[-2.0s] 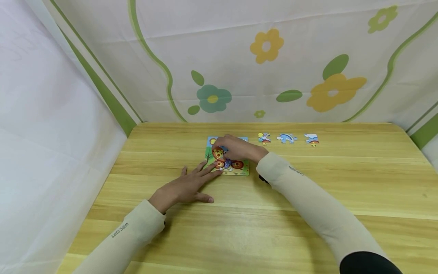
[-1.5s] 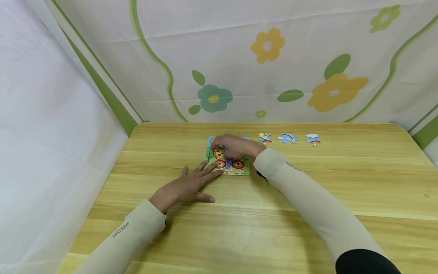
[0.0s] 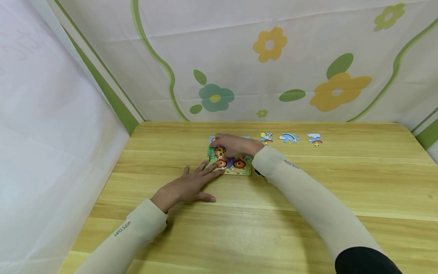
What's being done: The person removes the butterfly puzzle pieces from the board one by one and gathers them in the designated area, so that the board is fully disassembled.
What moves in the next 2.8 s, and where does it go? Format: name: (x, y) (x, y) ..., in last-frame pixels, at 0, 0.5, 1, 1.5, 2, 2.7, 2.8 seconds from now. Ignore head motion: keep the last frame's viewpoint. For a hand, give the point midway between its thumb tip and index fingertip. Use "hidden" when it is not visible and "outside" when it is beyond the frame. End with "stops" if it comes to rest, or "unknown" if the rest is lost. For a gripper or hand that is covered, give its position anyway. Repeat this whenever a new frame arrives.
puzzle piece with butterfly wing and green tree: (217, 152) (217, 152) (217, 152) (218, 152) (218, 152) (221, 148) (228, 147)
right hand: (215, 152) (215, 153) (216, 152) (216, 152) (217, 152) (221, 146) (226, 144)

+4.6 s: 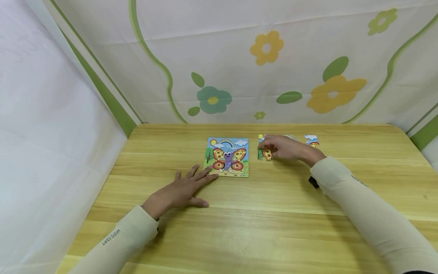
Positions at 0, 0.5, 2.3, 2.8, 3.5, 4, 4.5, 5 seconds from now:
right hand: (266, 153) (266, 155) (268, 154) (262, 151) (237, 152) (230, 154) stops

